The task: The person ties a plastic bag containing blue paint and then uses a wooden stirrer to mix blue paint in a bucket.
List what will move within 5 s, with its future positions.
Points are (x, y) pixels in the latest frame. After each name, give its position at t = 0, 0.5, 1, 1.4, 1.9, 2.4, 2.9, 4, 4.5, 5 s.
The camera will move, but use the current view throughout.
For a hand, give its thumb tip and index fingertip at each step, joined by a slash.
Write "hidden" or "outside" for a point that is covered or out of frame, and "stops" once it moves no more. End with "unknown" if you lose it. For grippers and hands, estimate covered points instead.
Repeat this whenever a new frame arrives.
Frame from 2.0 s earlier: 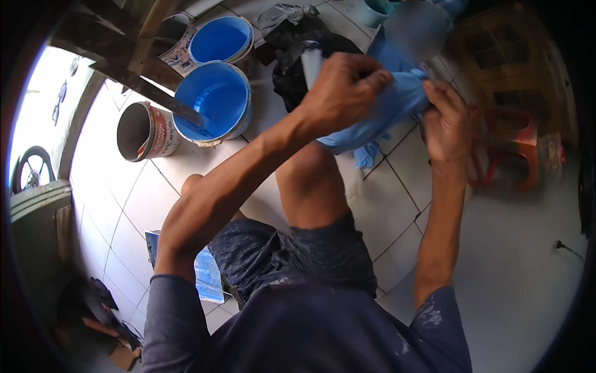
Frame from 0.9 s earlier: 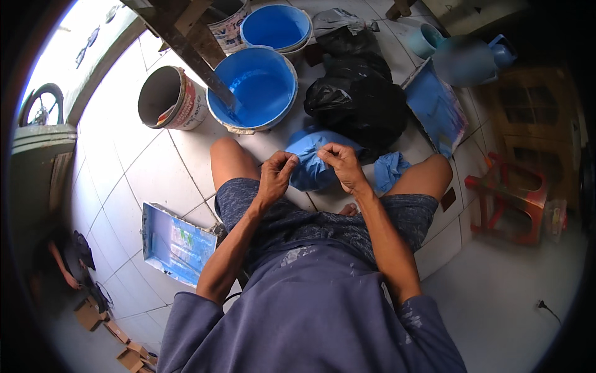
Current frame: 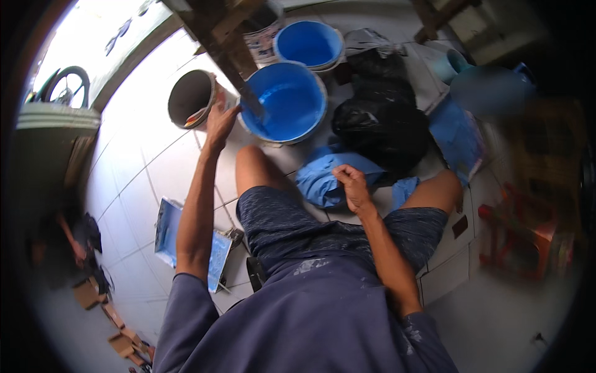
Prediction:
plastic bag of blue paint: (328, 179) (335, 177) (336, 177) (340, 176) (346, 179) (339, 180) (341, 174) (340, 174) (332, 173) (333, 177)
paint-stained putty knife: (463, 181) (463, 181) (463, 181) (463, 181) (463, 181) (463, 181) (463, 181) (488, 176) (360, 205) (364, 189)
left hand: (235, 105)/(225, 105) (245, 125)/(247, 124) (310, 181)/(306, 168) (317, 183)/(314, 180) (340, 178)/(336, 175) (345, 163)/(339, 161) (331, 154)/(328, 155) (326, 155)/(323, 156) (336, 156)/(331, 158) (332, 163)/(329, 163)
right hand: (333, 170)/(333, 174) (331, 172)/(331, 176) (336, 175)/(336, 180) (335, 180)/(334, 185) (365, 184)/(363, 183) (366, 172)/(364, 174) (384, 162)/(385, 160) (482, 202)/(482, 196) (388, 229)/(385, 222) (396, 206)/(393, 198)

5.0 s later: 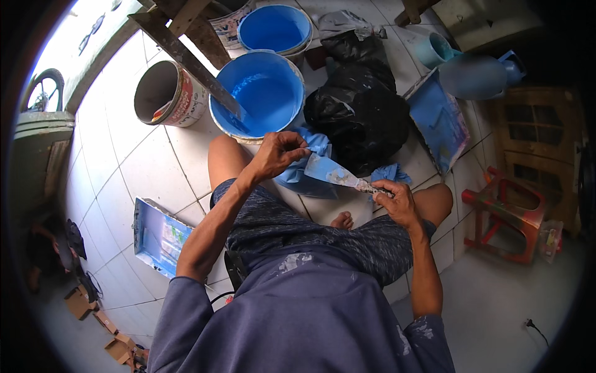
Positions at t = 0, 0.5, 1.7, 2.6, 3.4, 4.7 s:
paint-stained putty knife: (342, 177) (354, 182) (351, 160) (296, 97) (431, 89) (447, 169)
left hand: (307, 151)/(303, 151) (307, 155)/(305, 154) (307, 161)/(309, 157) (308, 162)/(307, 158) (295, 161)/(294, 159) (297, 155)/(297, 154)
right hand: (376, 196)/(373, 187) (383, 208)/(382, 200) (376, 186)/(371, 180) (324, 113)/(321, 101) (441, 131)/(440, 126) (314, 162)/(317, 168)

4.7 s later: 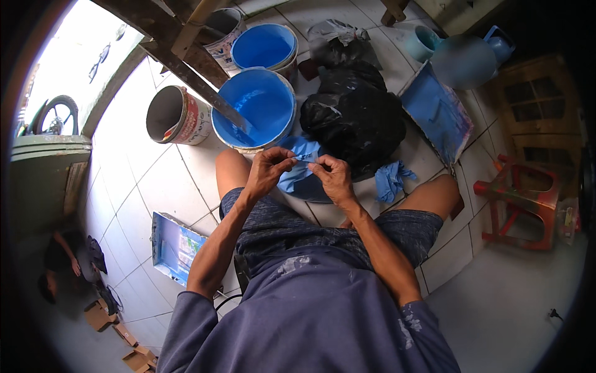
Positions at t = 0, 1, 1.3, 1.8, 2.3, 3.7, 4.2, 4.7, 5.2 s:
plastic bag of blue paint: (304, 170) (331, 177) (330, 175) (328, 175) (323, 172) (322, 173) (328, 174) (329, 175) (317, 173)
left hand: (294, 160)/(294, 159) (332, 151)/(327, 150) (330, 150)/(326, 149) (325, 149)/(322, 147) (324, 150)/(321, 150) (320, 158)/(318, 157) (315, 157)/(314, 159) (314, 156)/(312, 159) (312, 156)/(310, 156)
right hand: (310, 165)/(314, 170) (346, 159)/(346, 163) (345, 157)/(344, 160) (343, 156)/(343, 160) (333, 162)/(338, 163) (334, 163)/(342, 154) (369, 175)/(372, 164) (420, 142)/(418, 139) (317, 174)/(335, 147)

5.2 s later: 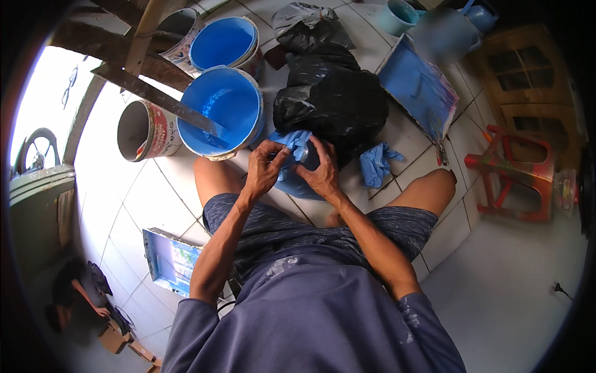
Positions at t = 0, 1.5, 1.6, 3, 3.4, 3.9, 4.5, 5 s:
plastic bag of blue paint: (296, 168) (291, 169) (290, 169) (326, 176) (311, 164) (300, 157) (294, 149) (302, 145)
left hand: (287, 151)/(286, 151) (262, 149)/(283, 148) (262, 149)/(284, 149) (311, 182)/(356, 185) (295, 173)/(345, 171) (247, 167)/(292, 145) (259, 154)/(293, 143) (274, 148)/(298, 149)
right hand: (296, 168)/(312, 138) (308, 161)/(307, 167) (307, 163)/(306, 169) (272, 110)/(273, 115) (265, 110)/(268, 112) (262, 102)/(263, 102) (255, 115)/(272, 93) (265, 131)/(290, 106)

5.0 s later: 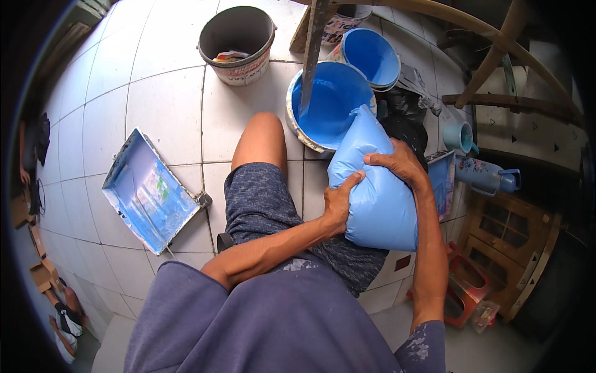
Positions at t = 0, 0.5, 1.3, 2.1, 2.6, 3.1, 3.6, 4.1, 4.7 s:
plastic bag of blue paint: (374, 186) (375, 187) (371, 191) (416, 192) (395, 178) (389, 174) stops
left hand: (360, 175)/(359, 183) (360, 174)/(359, 186) (353, 176)/(368, 183) (392, 177)/(413, 187) (369, 161)/(394, 171) (368, 163)/(391, 170) (363, 162)/(387, 168) stops
right hand: (367, 160)/(378, 150) (368, 159)/(379, 151) (365, 173)/(388, 155) (411, 170)/(412, 149) (392, 158)/(402, 140) (410, 183)/(415, 151) (399, 179)/(404, 154) (399, 181)/(402, 168) (400, 181)/(404, 171)

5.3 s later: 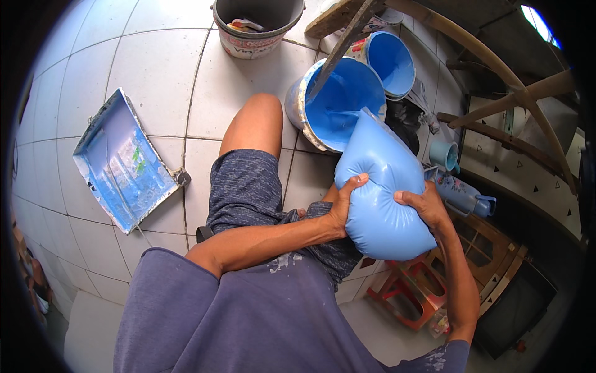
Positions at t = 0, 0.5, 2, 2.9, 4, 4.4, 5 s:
left hand: (366, 174)/(381, 180) (365, 174)/(380, 181) (372, 192)/(379, 196) (368, 186)/(379, 191) (384, 211)/(373, 194) (382, 208)/(377, 191) (375, 202)/(376, 192)
right hand: (397, 196)/(399, 184) (397, 196)/(398, 184) (401, 208)/(396, 197) (406, 204)/(400, 193) (406, 213)/(404, 194) stops

